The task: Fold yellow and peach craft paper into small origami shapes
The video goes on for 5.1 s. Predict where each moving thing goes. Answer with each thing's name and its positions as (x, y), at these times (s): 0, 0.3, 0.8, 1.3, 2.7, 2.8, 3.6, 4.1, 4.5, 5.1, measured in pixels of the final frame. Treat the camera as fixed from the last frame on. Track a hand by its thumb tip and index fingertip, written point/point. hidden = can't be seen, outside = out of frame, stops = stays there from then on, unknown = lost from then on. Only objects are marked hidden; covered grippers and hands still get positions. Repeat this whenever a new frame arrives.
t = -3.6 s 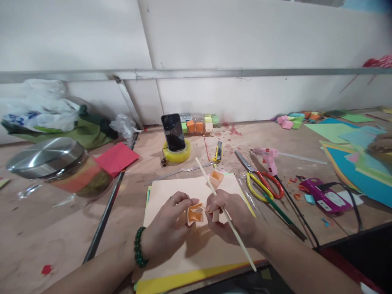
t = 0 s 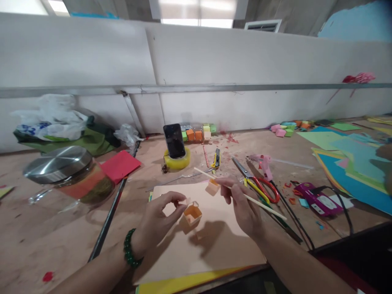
wooden stick: (240, 194) (238, 198) (233, 197) (220, 213) (217, 224) (225, 211) (218, 222) (211, 221) (223, 212) (244, 208)
left hand: (183, 203)/(185, 201) (185, 210)/(187, 216) (185, 209)/(187, 216) (187, 201)/(190, 201) (190, 213)/(194, 223) (187, 209)/(193, 214) (187, 211)/(194, 204) (184, 212)/(189, 219) (188, 214)/(192, 224) (184, 211)/(189, 220)
right hand: (233, 186)/(215, 184) (231, 187)/(226, 207) (220, 189)/(219, 209) (200, 212)/(202, 208) (204, 214)/(199, 221) (209, 209)/(206, 210) (205, 213)/(201, 223) (201, 213)/(195, 218) (213, 208)/(200, 210) (239, 197)/(223, 218)

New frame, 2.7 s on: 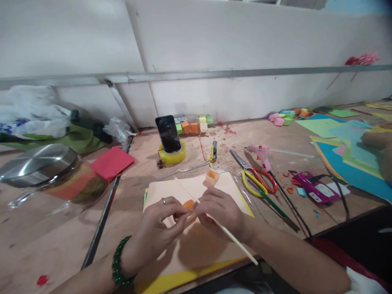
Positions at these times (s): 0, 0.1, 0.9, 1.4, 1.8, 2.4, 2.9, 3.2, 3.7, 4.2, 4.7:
wooden stick: (214, 220) (223, 207) (215, 218) (209, 217) (221, 207) (243, 204) (226, 211) (219, 210) (225, 206) (221, 208) (259, 209)
left hand: (187, 210)/(191, 220) (183, 207)/(190, 210) (183, 208)/(191, 201) (180, 209)/(186, 216) (184, 211)/(189, 220) (180, 208)/(186, 216) (186, 212)/(187, 225) (187, 214)/(188, 227) (187, 214)/(187, 227) (191, 214)/(196, 213) (185, 212)/(191, 196)
right hand: (201, 211)/(196, 219) (206, 206)/(203, 208) (202, 209)/(198, 220) (198, 210)/(192, 214) (210, 205)/(196, 208) (238, 193)/(221, 215) (215, 204)/(210, 224) (207, 203)/(207, 223) (213, 197)/(210, 217) (208, 198)/(207, 217) (242, 194)/(223, 207)

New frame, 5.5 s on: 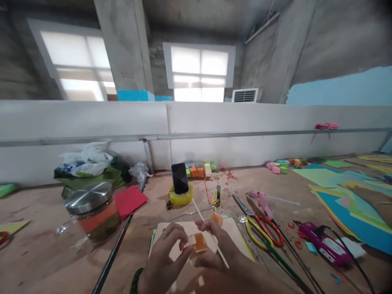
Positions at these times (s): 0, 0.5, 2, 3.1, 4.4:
wooden stick: (209, 232) (206, 245) (241, 251) stops
larger peach paper box: (199, 243) (199, 247) (172, 188) (177, 191) (175, 191)
pink hot glue gun: (261, 202) (261, 202) (263, 195) (231, 210) (233, 214)
left hand: (189, 241)/(187, 250) (186, 261)/(194, 254) (187, 191)/(185, 187) (194, 200)/(192, 191) (195, 199)/(191, 196)
right hand: (194, 263)/(202, 235) (201, 257)/(196, 250) (257, 193)/(258, 194) (218, 214)/(216, 209) (221, 220)/(218, 212)

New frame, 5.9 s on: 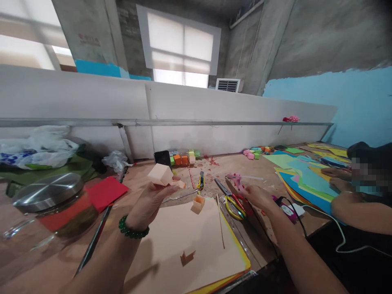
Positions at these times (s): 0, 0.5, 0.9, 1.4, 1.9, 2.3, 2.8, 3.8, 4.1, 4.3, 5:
wooden stick: (220, 221) (220, 221) (220, 221) (220, 221) (220, 221) (220, 221) (218, 218) (210, 208) (203, 216) (204, 214) (234, 203)
larger peach paper box: (160, 175) (164, 186) (167, 203) (166, 198) (150, 200) (159, 210) (168, 222) (178, 228) (179, 226) (178, 228) (177, 224)
smaller peach paper box: (198, 203) (200, 203) (191, 210) (199, 206) (191, 213) (184, 232) stops
left hand: (182, 185)/(179, 178) (183, 197)/(178, 190) (187, 215)/(183, 206) (179, 211)/(173, 204) (163, 209)/(157, 203) (170, 218)/(166, 213) (176, 228)/(175, 225) (186, 234)/(186, 235) (186, 232)/(186, 236) (186, 234)/(186, 235) (183, 234)/(184, 231)

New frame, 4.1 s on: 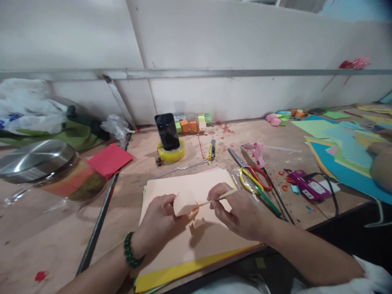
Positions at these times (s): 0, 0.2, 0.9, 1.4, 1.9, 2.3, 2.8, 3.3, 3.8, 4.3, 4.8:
wooden stick: (216, 199) (217, 198) (267, 190) (203, 206) stops
larger peach paper box: (185, 203) (185, 204) (183, 200) (161, 187) (151, 180) (160, 181) (154, 180) stops
smaller peach paper box: (193, 213) (193, 213) (193, 213) (183, 198) (175, 179) (175, 174) (165, 175) (169, 173) (167, 175) stops
left hand: (194, 211)/(194, 213) (193, 212)/(194, 211) (190, 211)/(191, 206) (177, 197)/(174, 189) (162, 192)/(164, 178) (162, 184)/(165, 170) (151, 180)/(161, 172) (155, 179)/(163, 170) (156, 179)/(161, 169) (156, 180)/(158, 165) (158, 183)/(158, 166)
right hand: (217, 202)/(213, 206) (216, 201)/(212, 205) (247, 191)/(243, 193) (201, 207)/(194, 180) (174, 186)/(174, 172) (173, 175)/(175, 162) (164, 174)/(166, 166) (168, 172)/(166, 165) (166, 176)/(164, 169) (168, 178)/(163, 167) (166, 178)/(163, 173)

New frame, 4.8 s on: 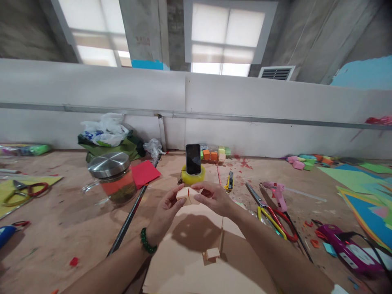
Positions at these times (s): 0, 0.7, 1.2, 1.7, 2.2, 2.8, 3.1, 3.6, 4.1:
left hand: (187, 198)/(185, 185) (186, 199)/(184, 187) (187, 200)/(184, 190) (186, 201)/(185, 190) (187, 202)/(186, 189) (188, 199)/(187, 188) (188, 198)/(189, 190) (191, 204)/(190, 193) (192, 208)/(192, 197)
right hand: (193, 196)/(189, 191) (193, 194)/(189, 191) (191, 194)/(189, 190) (191, 195)/(189, 188) (191, 193)/(185, 185) (191, 199)/(187, 189) (190, 200)/(187, 191) (190, 198)/(188, 191) (190, 205)/(188, 192)

